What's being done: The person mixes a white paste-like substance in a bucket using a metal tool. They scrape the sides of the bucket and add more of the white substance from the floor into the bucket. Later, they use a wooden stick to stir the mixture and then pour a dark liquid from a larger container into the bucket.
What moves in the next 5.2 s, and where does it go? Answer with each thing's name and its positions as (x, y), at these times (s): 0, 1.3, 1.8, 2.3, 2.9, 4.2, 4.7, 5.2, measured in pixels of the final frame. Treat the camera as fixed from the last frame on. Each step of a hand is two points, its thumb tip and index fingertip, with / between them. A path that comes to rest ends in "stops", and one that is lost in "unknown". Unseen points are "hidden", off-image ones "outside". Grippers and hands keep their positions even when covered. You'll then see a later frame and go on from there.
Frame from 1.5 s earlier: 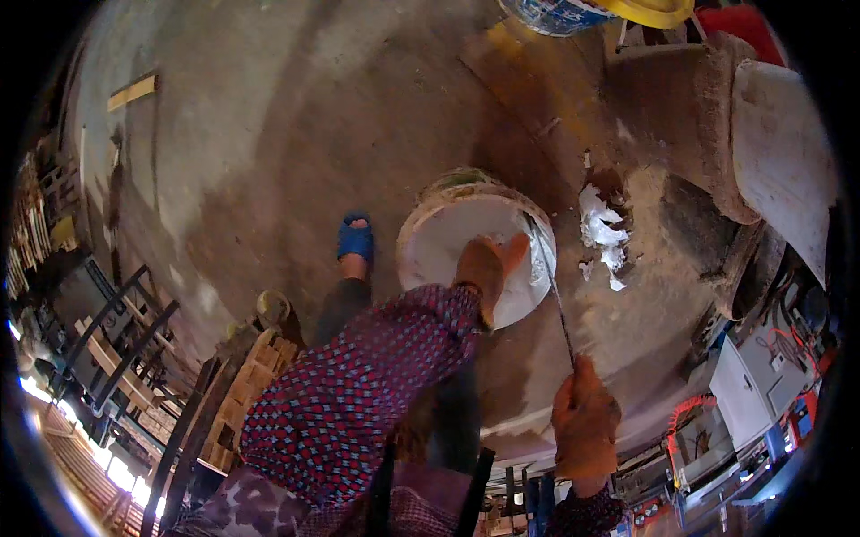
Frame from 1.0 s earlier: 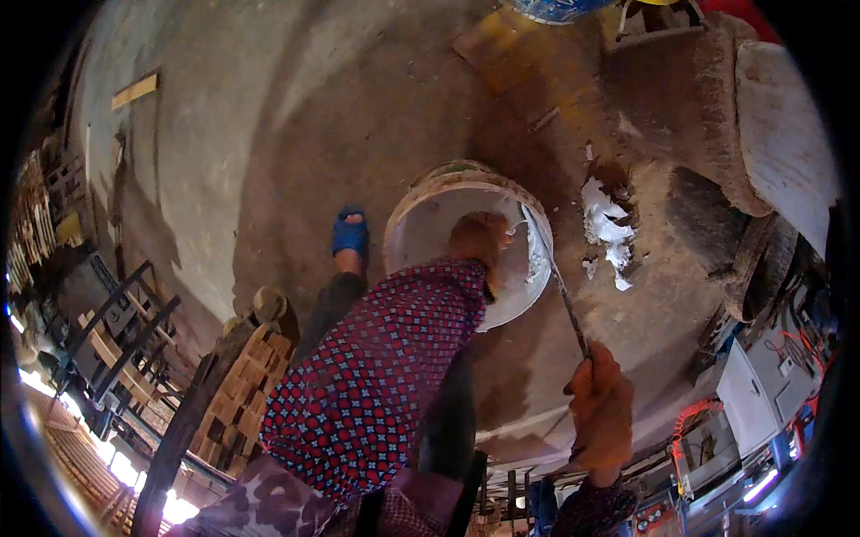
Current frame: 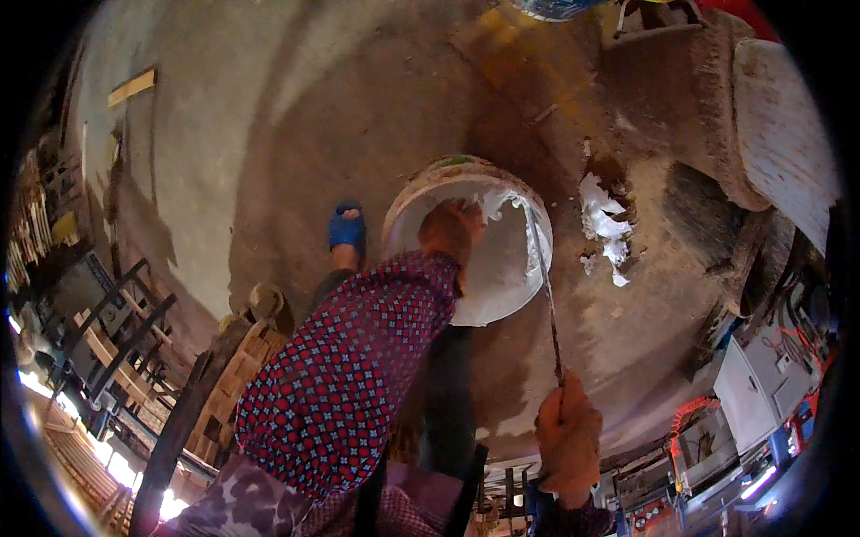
white plastic bucket: (468, 242) (468, 242) (468, 242) (468, 242) (468, 242) (468, 242) (477, 259) (487, 261)
long metal scraper blade: (551, 309) (548, 295) (537, 335) (576, 390) (586, 304) (482, 387) (440, 321) (452, 303)
piece of dried white residue: (508, 212) (504, 267) (465, 280) (651, 311) (606, 233) hidden hidden hidden
left hand: (472, 220)/(466, 212) (486, 278)/(476, 276) (458, 289)/(450, 291) (623, 327)/(608, 313) (595, 203)/(588, 196) (403, 223)/(406, 199) (465, 215)/(470, 184) (479, 211)/(476, 182)
right hand: (545, 393)/(560, 367) (544, 370)/(551, 350) (531, 404)/(534, 394) (541, 460)/(538, 449) (564, 355)/(557, 349) (489, 458)/(494, 442) (460, 411)/(458, 385) (470, 390)/(468, 360)

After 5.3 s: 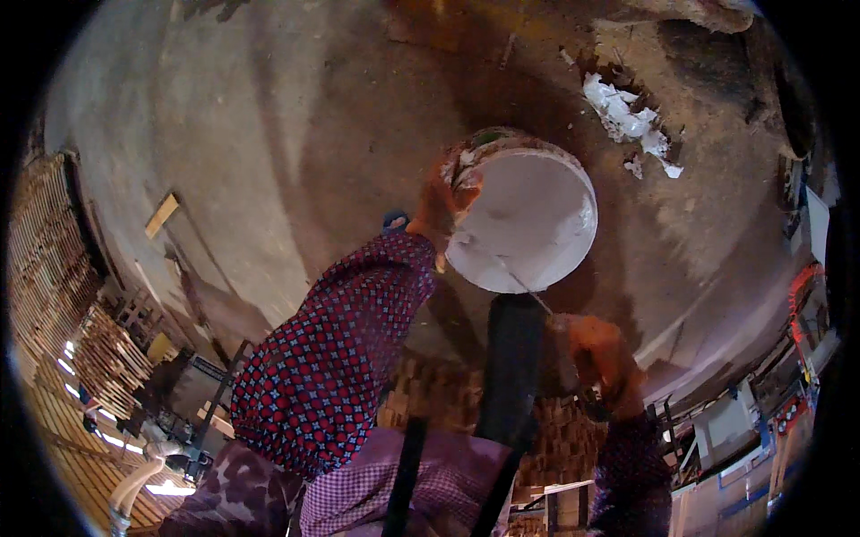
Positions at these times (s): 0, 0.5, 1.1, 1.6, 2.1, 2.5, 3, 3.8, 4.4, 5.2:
white plastic bucket: (520, 213) (527, 214) (524, 212) (523, 219) (507, 225) (519, 211) (519, 213) (522, 211) (520, 226) (520, 224)
long metal scraper blade: (515, 278) (492, 254) (492, 269) (498, 289) (487, 323) (482, 315) (471, 314) (491, 300) (478, 285) (474, 308)
left hand: (485, 179)/(472, 150) (481, 176)/(470, 155) (483, 173)/(474, 150) (473, 170)/(470, 155) (441, 177)/(439, 163) (444, 166)/(444, 157) (448, 171)/(455, 156) (459, 160)/(449, 146) (464, 168)/(453, 150) (455, 169)/(446, 154)
right hand: (568, 350)/(557, 326) (509, 304)/(511, 311) (513, 333)/(508, 322) (521, 348)/(518, 347) (527, 392)/(516, 383) (520, 401)/(515, 389) (495, 399)/(495, 386) (524, 372)/(522, 351) (507, 352)/(505, 335) (516, 381)/(517, 363)

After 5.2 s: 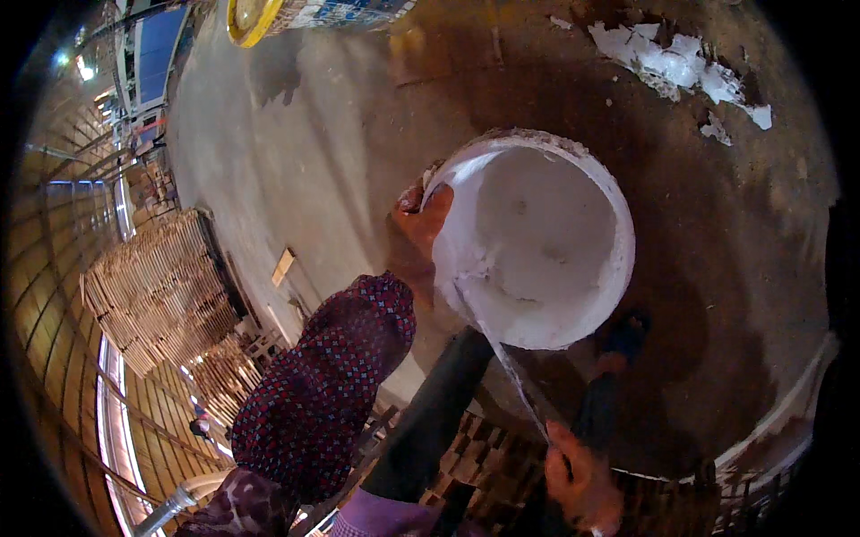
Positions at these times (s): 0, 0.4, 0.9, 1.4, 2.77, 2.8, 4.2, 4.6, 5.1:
white plastic bucket: (532, 240) (530, 255) (533, 252) (535, 254) (509, 99) (508, 103) (480, 94) (497, 87) (500, 90)
long metal scraper blade: (504, 358) (500, 360) (509, 361) (504, 349) (562, 243) (569, 243) (576, 250) (556, 235) (533, 236)
left hand: (443, 191)/(446, 179) (459, 195)/(460, 179) (455, 189)/(461, 182) (464, 192)/(465, 177) (410, 107)/(412, 108) (414, 105)/(416, 106) (399, 50)/(407, 41) (396, 74)/(415, 77) (403, 58)/(424, 62)
right hand: (550, 460)/(553, 437) (542, 447)/(544, 427) (551, 445)/(550, 420) (538, 431)/(541, 406) (665, 335)/(662, 312) (673, 328)/(669, 307) (704, 367)/(690, 338) (636, 311)/(625, 293) (599, 336)/(593, 307)

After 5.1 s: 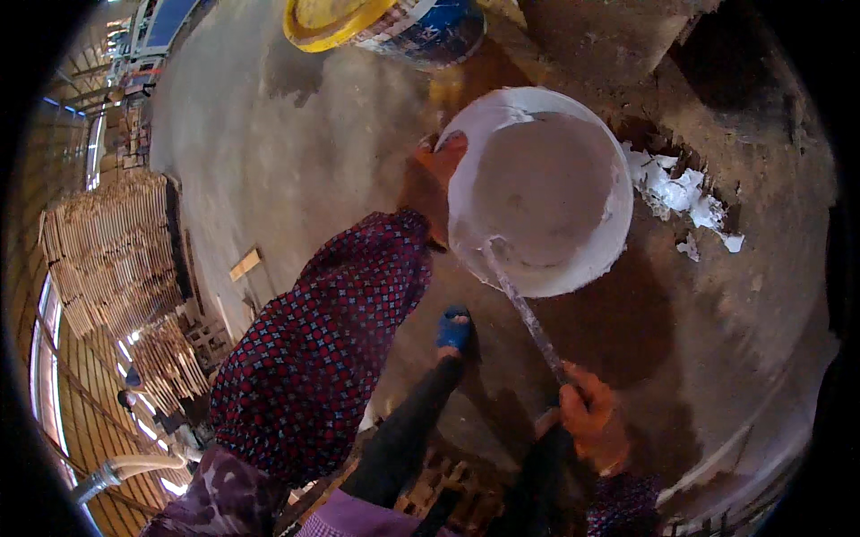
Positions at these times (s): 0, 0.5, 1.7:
white plastic bucket: (537, 192) (523, 182) (537, 196)
long metal scraper blade: (525, 314) (500, 286) (522, 310)
right hand: (565, 400)/(563, 377) (557, 380)/(558, 359) (550, 391)/(549, 372)

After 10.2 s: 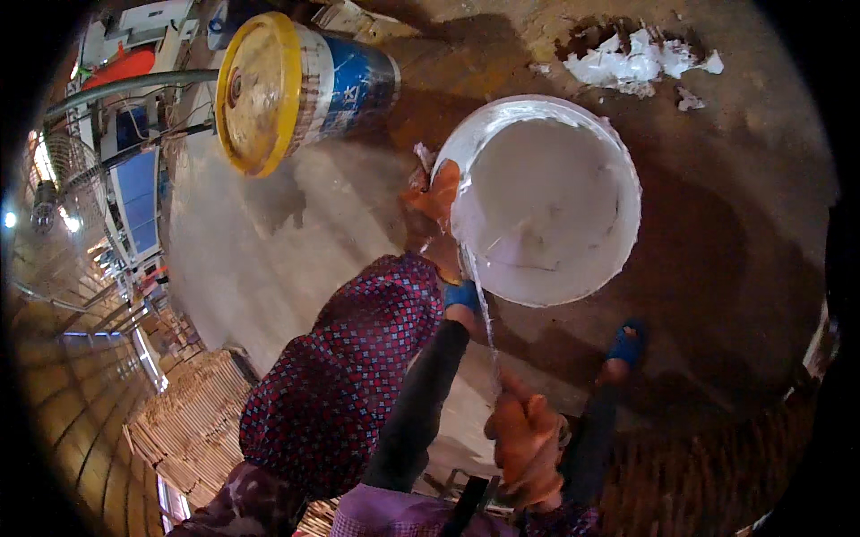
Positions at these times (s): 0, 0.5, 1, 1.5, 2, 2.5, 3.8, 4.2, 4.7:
white plastic bucket: hidden hidden (563, 203) (549, 198) (534, 190) stops
long metal scraper blade: (485, 320) (490, 291) (495, 264) (499, 281) (475, 311) (491, 260) (478, 300) (473, 308) (505, 330)
right hand: (514, 395)/(505, 377) (614, 377)/(598, 379) (499, 324)/(497, 310) (518, 404)/(524, 374) (502, 405)/(502, 380) (514, 384)/(498, 369) (506, 383)/(503, 362) (490, 396)/(490, 371) (539, 458)/(544, 429)

